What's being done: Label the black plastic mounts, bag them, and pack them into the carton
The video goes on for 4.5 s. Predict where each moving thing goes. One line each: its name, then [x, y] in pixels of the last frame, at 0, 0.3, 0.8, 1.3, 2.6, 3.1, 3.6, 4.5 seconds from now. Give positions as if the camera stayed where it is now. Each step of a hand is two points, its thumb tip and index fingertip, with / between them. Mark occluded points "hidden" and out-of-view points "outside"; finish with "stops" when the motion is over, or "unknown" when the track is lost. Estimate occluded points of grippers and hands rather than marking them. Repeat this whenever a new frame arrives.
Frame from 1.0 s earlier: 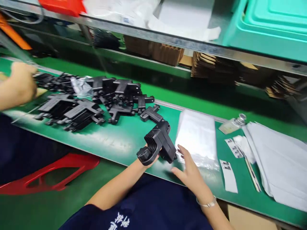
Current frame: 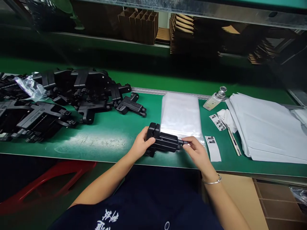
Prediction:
black plastic mount: [162, 141] [166, 139] [168, 147] [160, 144] [156, 142] stops
left hand: [155, 136]/[155, 130] [157, 141]/[156, 128] [155, 151]/[161, 137] [150, 151]/[151, 133] [148, 138]/[149, 129] [149, 137]/[149, 130] [146, 139]/[146, 130] [152, 133]/[151, 130]
right hand: [184, 144]/[180, 141] [179, 151]/[181, 135] [180, 150]/[180, 138] [173, 155]/[174, 145] [182, 144]/[180, 140] [183, 142]/[180, 139] [181, 145]/[179, 139] [183, 141]/[180, 137]

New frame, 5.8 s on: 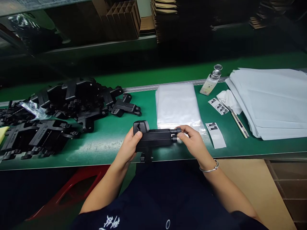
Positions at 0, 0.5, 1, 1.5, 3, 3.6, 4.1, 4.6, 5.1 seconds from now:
black plastic mount: [153, 138] [153, 138] [154, 138] [154, 137] [156, 137] [157, 134] [148, 132] [147, 129] [149, 129]
right hand: [177, 133]/[175, 130] [179, 132]/[175, 129] [179, 132]/[176, 129] [177, 134]/[173, 134] [173, 137]/[172, 134] [174, 130]/[174, 131] [164, 137]/[163, 132] [146, 150]/[150, 150] [146, 151]/[150, 151]

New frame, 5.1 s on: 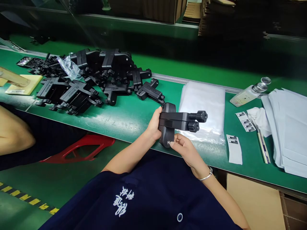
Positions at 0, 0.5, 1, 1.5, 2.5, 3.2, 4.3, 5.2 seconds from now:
black plastic mount: [175, 122] [183, 127] [199, 137] [197, 134] [175, 133] [162, 122] [169, 120] [169, 120]
white label backing strip: [234, 149] [234, 149] [234, 149] [234, 149] [234, 149] [232, 150] [214, 151] [234, 146]
small black and white label: hidden hidden hidden hidden hidden hidden [217, 145] [197, 135]
left hand: [161, 105]/[172, 111] [168, 108]/[175, 113] [194, 136]/[196, 113] [183, 142]/[189, 113] [163, 118]/[171, 122] [158, 109]/[157, 105] [219, 146]/[209, 145] [184, 120]/[185, 112]
right hand: [169, 142]/[171, 143] [197, 139]/[199, 123] [208, 132]/[195, 132] [212, 140]/[211, 125] [188, 140]/[192, 134] [234, 146]/[240, 149] [223, 149]/[222, 149] [242, 142]/[254, 137]

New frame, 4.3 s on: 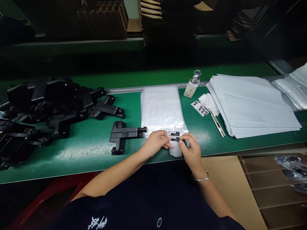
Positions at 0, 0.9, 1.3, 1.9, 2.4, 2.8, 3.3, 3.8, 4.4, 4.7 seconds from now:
black plastic mount: [124, 134] [124, 134] [130, 139] [123, 140] [123, 140] [123, 140] [123, 141] [124, 140] [125, 139] [127, 139]
white label backing strip: [175, 144] [195, 132] [197, 131] stops
small black and white label: [175, 139] [156, 136] [146, 135] [132, 140] [132, 140] [131, 140] [132, 140] [131, 140] [128, 140] [138, 139]
left hand: [175, 139]/[168, 141] [139, 126]/[140, 118] [121, 138]/[123, 129] [122, 140]/[124, 130] [122, 140]/[124, 130] [122, 140]/[124, 130] [122, 139]/[125, 130] [125, 150]/[131, 143] [123, 152]/[131, 144] [131, 148]/[136, 139]
right hand: [180, 140]/[179, 141] [199, 127]/[206, 119] [151, 131]/[152, 135] [135, 135]/[135, 139] [134, 135]/[135, 139] [134, 136]/[135, 139] [134, 136]/[135, 139] [135, 135]/[136, 138] [138, 138]/[134, 129] [138, 139]/[134, 130]

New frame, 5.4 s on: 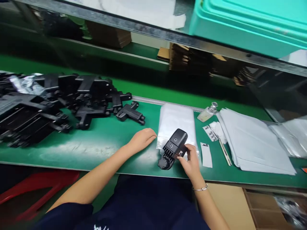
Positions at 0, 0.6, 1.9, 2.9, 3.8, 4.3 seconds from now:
black plastic mount: [174, 147] [192, 156] [173, 154] [171, 155] [168, 155] [166, 154]
small black and white label: [181, 153] hidden [179, 161] [177, 161] [174, 160] [172, 161]
clear plastic bag: [177, 127] [179, 131] [151, 145] [152, 145] [150, 144] [150, 144]
left hand: [154, 137]/[156, 138] [169, 128]/[168, 131] [175, 153]/[175, 135] [170, 157]/[173, 135] [166, 155]/[169, 136] [164, 158]/[168, 135]
right hand: [178, 155]/[181, 147] [193, 162]/[201, 154] [177, 162]/[181, 151] [175, 162]/[177, 150] [174, 161]/[177, 149] [173, 160]/[175, 149]

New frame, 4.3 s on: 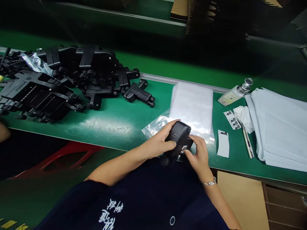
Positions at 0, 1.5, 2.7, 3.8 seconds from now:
black plastic mount: [177, 141] [172, 132] [168, 123] [167, 130]
small black and white label: [184, 148] hidden [174, 130] [168, 132]
clear plastic bag: [159, 128] [160, 135] [162, 142] [172, 143]
slim metal utility knife: [248, 142] [248, 142] [248, 142] [233, 140]
left hand: [176, 145]/[181, 120] [171, 138]/[174, 111] [168, 131]/[168, 107] [160, 129]/[158, 118]
right hand: [185, 146]/[188, 136] [176, 136]/[180, 126] [173, 132]/[177, 122] [234, 139]/[233, 132]

